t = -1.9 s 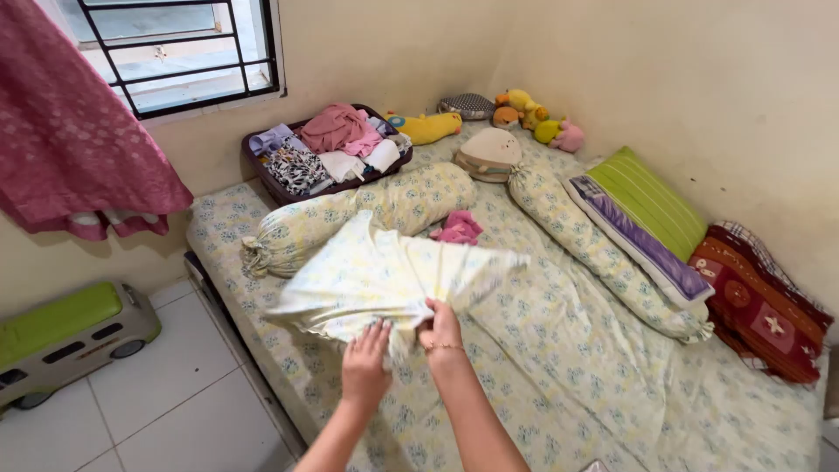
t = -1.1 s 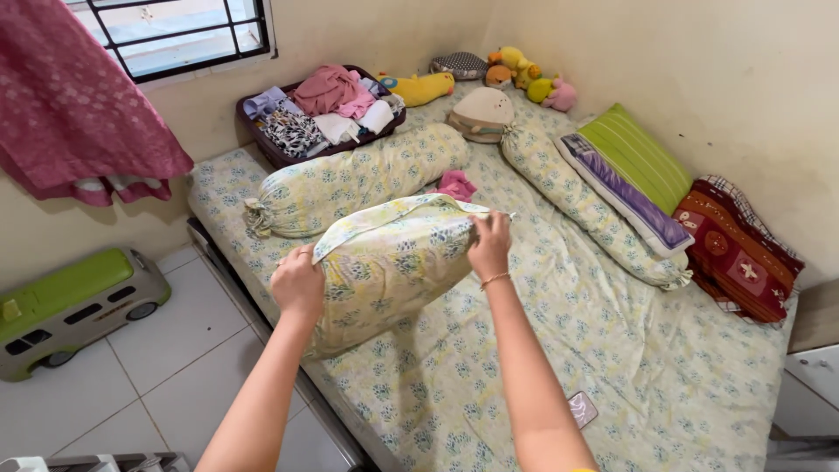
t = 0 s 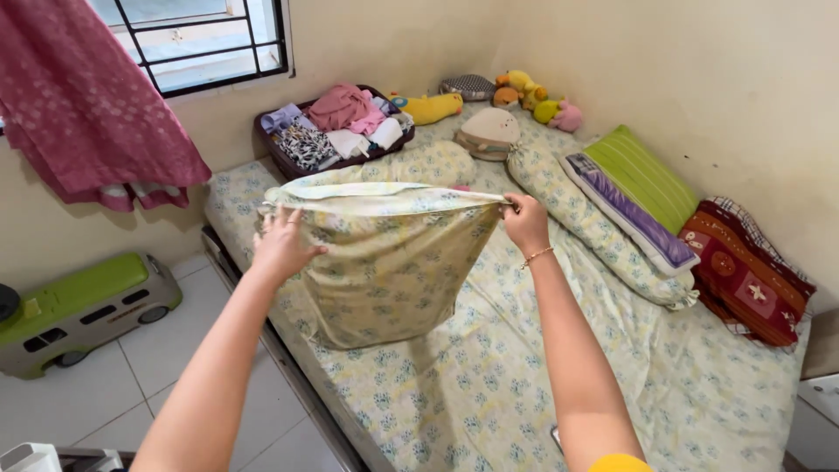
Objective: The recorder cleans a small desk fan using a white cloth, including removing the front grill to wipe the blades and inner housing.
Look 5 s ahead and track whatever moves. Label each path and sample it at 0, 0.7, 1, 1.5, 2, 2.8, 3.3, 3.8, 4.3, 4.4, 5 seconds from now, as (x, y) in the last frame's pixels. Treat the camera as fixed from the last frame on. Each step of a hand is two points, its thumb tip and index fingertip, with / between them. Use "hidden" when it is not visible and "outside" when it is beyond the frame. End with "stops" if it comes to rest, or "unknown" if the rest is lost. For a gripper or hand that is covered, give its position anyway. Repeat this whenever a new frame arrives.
floral pillow: (387, 262) (403, 278) (396, 280) (423, 260) (416, 267) (427, 282) (552, 355) (597, 455) (593, 433) (591, 422) outside
left hand: (330, 252)/(302, 210) (318, 222)/(318, 219) (318, 227)/(321, 221) (350, 234)/(340, 213) (429, 277)/(409, 263) (433, 304)/(418, 273) (545, 350)/(551, 324) (595, 382)/(593, 358) (595, 370)/(591, 352) (597, 366)/(595, 352) outside
right hand: (506, 209)/(503, 200) (506, 231)/(510, 225) (421, 284)/(428, 217) (457, 218)/(466, 213) (430, 274)/(438, 275) (496, 339)/(495, 320) (594, 442)/(615, 409) outside outside outside outside

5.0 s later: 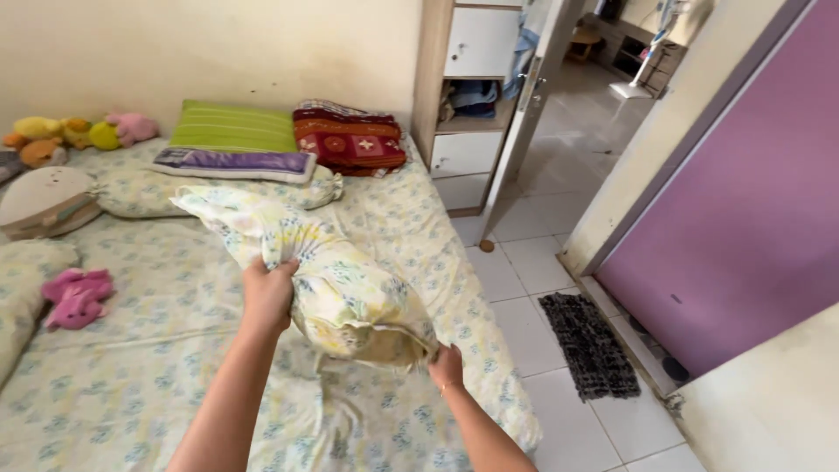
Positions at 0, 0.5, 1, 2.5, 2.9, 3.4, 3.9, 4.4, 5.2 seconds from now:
floral pillow: (328, 282) (518, 237) (510, 249) (538, 181) (474, 147) (425, 120) (363, 70) (357, 101) (376, 101)
left hand: (295, 260)/(291, 248) (475, 194)/(470, 181) (492, 198)/(488, 191) (471, 188)/(464, 184) (415, 154)/(408, 152) (375, 120)/(368, 116) (317, 64)/(310, 61) (362, 116)/(349, 107) (375, 93)/(359, 84)
right hand: (420, 353)/(427, 335) (571, 333)/(571, 338) (616, 315)/(605, 319) (604, 166)/(604, 159) (529, 138)/(529, 133) (472, 118)/(471, 115) (421, 95)/(423, 96) (390, 125)/(387, 115) (378, 93)/(371, 77)

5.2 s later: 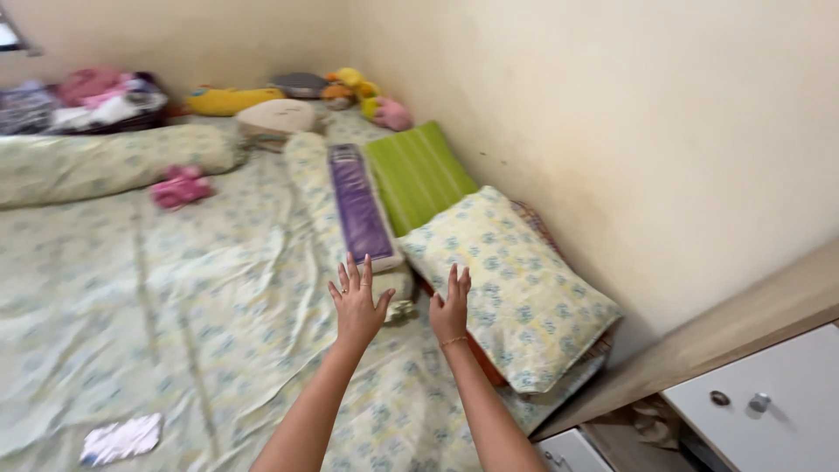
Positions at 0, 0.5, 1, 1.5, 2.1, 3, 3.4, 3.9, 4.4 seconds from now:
left hand: (393, 290)/(366, 256) outside outside outside outside outside outside outside outside
right hand: (437, 291)/(455, 263) outside/(157, 437) outside outside outside outside outside outside outside

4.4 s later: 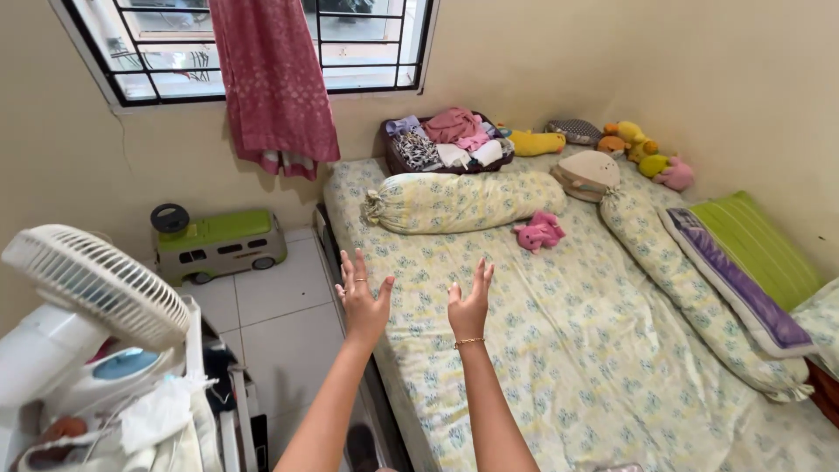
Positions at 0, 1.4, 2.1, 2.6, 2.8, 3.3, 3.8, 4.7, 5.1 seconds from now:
pink plush toy: (539, 232) (539, 232) (539, 232) (539, 232) (539, 232) (544, 228) (594, 162) (592, 128) (592, 128)
floral bolster: (465, 202) (465, 202) (465, 202) (465, 202) (465, 202) (465, 202) (465, 202) (502, 199) (509, 188)
left hand: (392, 278)/(357, 249) (441, 106)/(434, 84) (493, 135)/(493, 116) (535, 160)/(534, 141) (536, 171)/(535, 155) (537, 181)/(536, 165) (561, 149)/(562, 132) (495, 181)/(496, 182) (525, 163)/(529, 160)
right hand: (455, 284)/(485, 257) (468, 136)/(493, 127) (517, 166)/(540, 162) (551, 187)/(572, 180) (546, 209)/(565, 205) (540, 235)/(552, 221) (606, 138)/(610, 138) (520, 207)/(530, 215) (530, 208)/(527, 213)

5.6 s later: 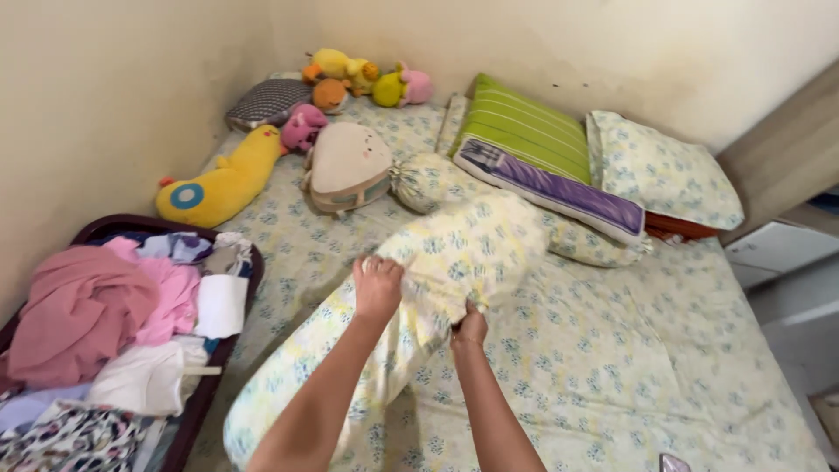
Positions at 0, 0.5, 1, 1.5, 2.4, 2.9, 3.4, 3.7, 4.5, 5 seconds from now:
floral bolster: (391, 315) (401, 343) (391, 325) (418, 229) (423, 125) stops
left hand: (396, 274)/(400, 272) (348, 420)/(340, 367) (314, 345)/(327, 325) (330, 176)/(331, 176) (351, 228)/(331, 196) (336, 265)/(299, 231) outside outside unknown
right hand: (467, 301)/(463, 308) (450, 347)/(450, 360) (465, 312)/(459, 313) (535, 191)/(549, 194) (454, 212)/(473, 193) (393, 243)/(412, 211) (185, 425)/(202, 369) outside outside unknown

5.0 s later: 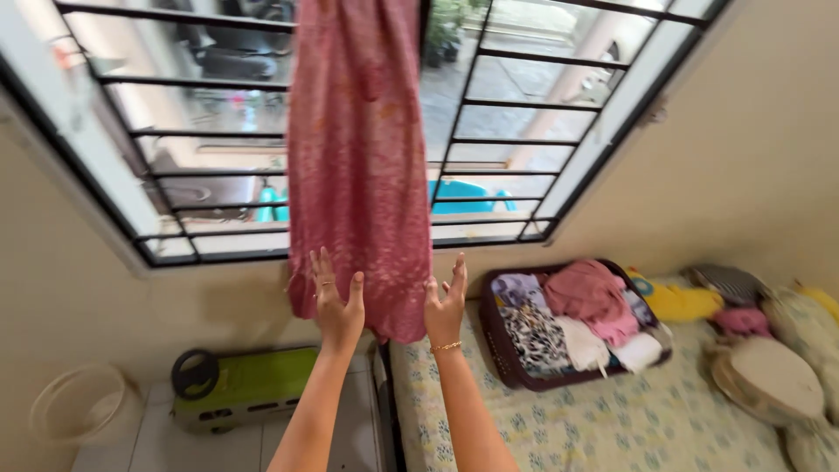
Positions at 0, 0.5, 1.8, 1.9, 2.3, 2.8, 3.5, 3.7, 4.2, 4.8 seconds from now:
left hand: (361, 273)/(321, 247) (312, 327)/(255, 308) (295, 434)/(212, 426) (311, 420)/(232, 409) (341, 391)/(269, 372) (334, 401)/(262, 387) outside unknown
right hand: (432, 279)/(463, 251) (392, 297)/(417, 262) (377, 358)/(398, 310) (392, 352)/(415, 305) (420, 340)/(445, 295) (401, 351)/(423, 302) outside outside unknown

